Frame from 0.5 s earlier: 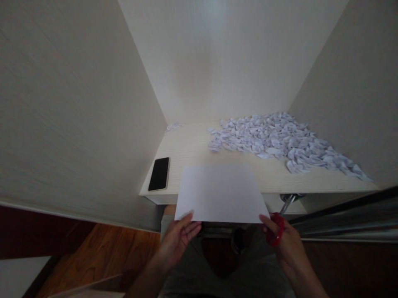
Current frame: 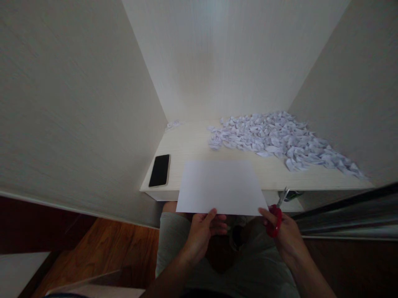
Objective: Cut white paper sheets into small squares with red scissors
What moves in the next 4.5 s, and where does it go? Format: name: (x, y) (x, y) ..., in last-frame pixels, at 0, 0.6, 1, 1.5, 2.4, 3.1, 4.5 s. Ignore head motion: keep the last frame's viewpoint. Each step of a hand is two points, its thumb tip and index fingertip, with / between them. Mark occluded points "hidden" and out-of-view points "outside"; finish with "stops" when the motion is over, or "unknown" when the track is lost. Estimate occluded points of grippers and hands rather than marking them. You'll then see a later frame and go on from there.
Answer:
red-handled scissors: (277, 211) (242, 258) (231, 246) (228, 243) (227, 242) (226, 244) (227, 248)
left hand: (217, 206)/(220, 214) (217, 210)/(219, 222) (218, 212)/(218, 229) (220, 214)/(219, 231) (220, 216)/(219, 235) (220, 218)/(218, 238) (220, 219)/(217, 239)
right hand: (256, 207)/(264, 209) (226, 250)/(227, 271) (214, 243)/(219, 257) (213, 237)/(216, 253) (213, 238)/(214, 259) (213, 239)/(213, 258) (213, 240)/(213, 263)

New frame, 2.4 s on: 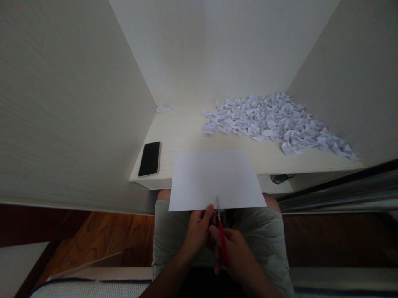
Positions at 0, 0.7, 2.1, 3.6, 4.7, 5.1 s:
right hand: (208, 224)/(209, 242) (207, 225)/(207, 242) (207, 225)/(208, 246) (217, 221)/(214, 239) (215, 212)/(212, 239) (213, 213)/(212, 243)

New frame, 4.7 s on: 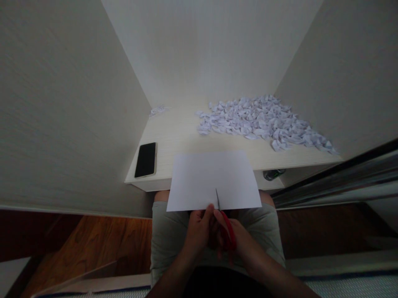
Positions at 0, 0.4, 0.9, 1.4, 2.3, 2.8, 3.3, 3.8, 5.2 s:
white paper sheet: (213, 180) (213, 179) (212, 181) (215, 187) stops
red-handled scissors: (224, 218) (223, 219) (223, 223) (227, 225) (227, 228) (226, 228) (225, 227) (228, 225) (229, 218)
left hand: (215, 203)/(215, 219) (214, 202)/(214, 218) (214, 204)/(215, 218) (219, 212)/(219, 225) (222, 217)/(222, 236) (221, 218)/(221, 232) (221, 217)/(222, 235) stops
right hand: (213, 206)/(212, 233) (212, 209)/(211, 238) (212, 214)/(211, 241) (217, 213)/(216, 248) (215, 215)/(217, 247) (214, 218)/(215, 248) (215, 217)/(212, 244) (217, 214)/(214, 244) (221, 208)/(219, 239)

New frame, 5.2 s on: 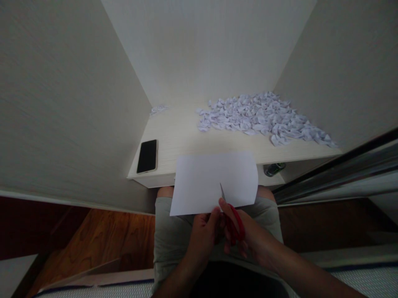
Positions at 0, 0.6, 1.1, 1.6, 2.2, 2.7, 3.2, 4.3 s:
white paper sheet: (216, 181) (216, 184) (216, 185) (217, 185) (215, 181) (209, 188) (200, 196) (211, 162)
red-handled scissors: (229, 208) (227, 207) (227, 207) (227, 208) (226, 207) (227, 211) (252, 224) (226, 182)
right hand: (220, 198)/(219, 228) (216, 197)/(215, 228) (215, 198)/(218, 228) (215, 198)/(219, 226) (211, 200)/(218, 228) (216, 200)/(214, 230) (246, 206)/(242, 213) (221, 173)/(217, 199)

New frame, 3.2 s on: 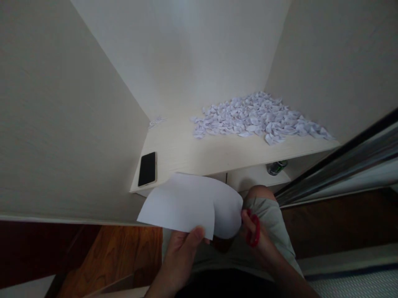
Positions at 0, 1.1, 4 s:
white paper sheet: (199, 204) (205, 169) (208, 181)
red-handled scissors: (252, 228) (220, 188) (221, 193)
right hand: (244, 210)/(243, 217) (214, 179)/(213, 205) (208, 189)/(209, 198)

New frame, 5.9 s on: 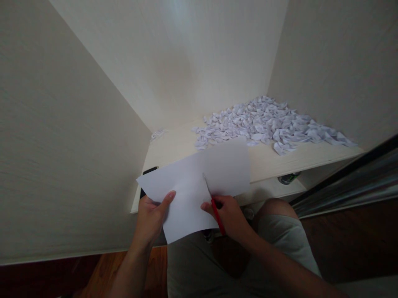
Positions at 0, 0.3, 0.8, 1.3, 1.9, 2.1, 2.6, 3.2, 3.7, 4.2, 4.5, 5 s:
white paper sheet: (199, 185) (199, 186) (198, 182) (200, 186) (199, 189) (199, 189) (196, 187) (199, 193) (202, 188) (203, 185) (201, 184) (201, 182)
red-handled scissors: (213, 203) (213, 203) (224, 214) (222, 206) (212, 205) (211, 205) (212, 207) (210, 203) (213, 198) (212, 198) (211, 195) (211, 191)
left hand: (174, 190)/(171, 185) (175, 189)/(171, 183) (173, 186)/(169, 180) (178, 189)/(173, 181) (174, 189)/(170, 181) (173, 188)/(170, 182) (170, 191)/(164, 182) (173, 197)/(170, 189) (179, 194)/(173, 185) (182, 195)/(174, 185) (182, 192)/(175, 181) (182, 190)/(176, 180)
right hand: (198, 204)/(210, 214) (196, 206)/(201, 207) (208, 216)/(224, 231) (206, 203)/(220, 223) (195, 203)/(206, 216) (195, 204)/(202, 213) (197, 209)/(202, 215) (194, 201)/(197, 208) (196, 196)/(204, 208) (198, 192)/(208, 208) (196, 192)/(204, 203) (197, 189)/(206, 203)

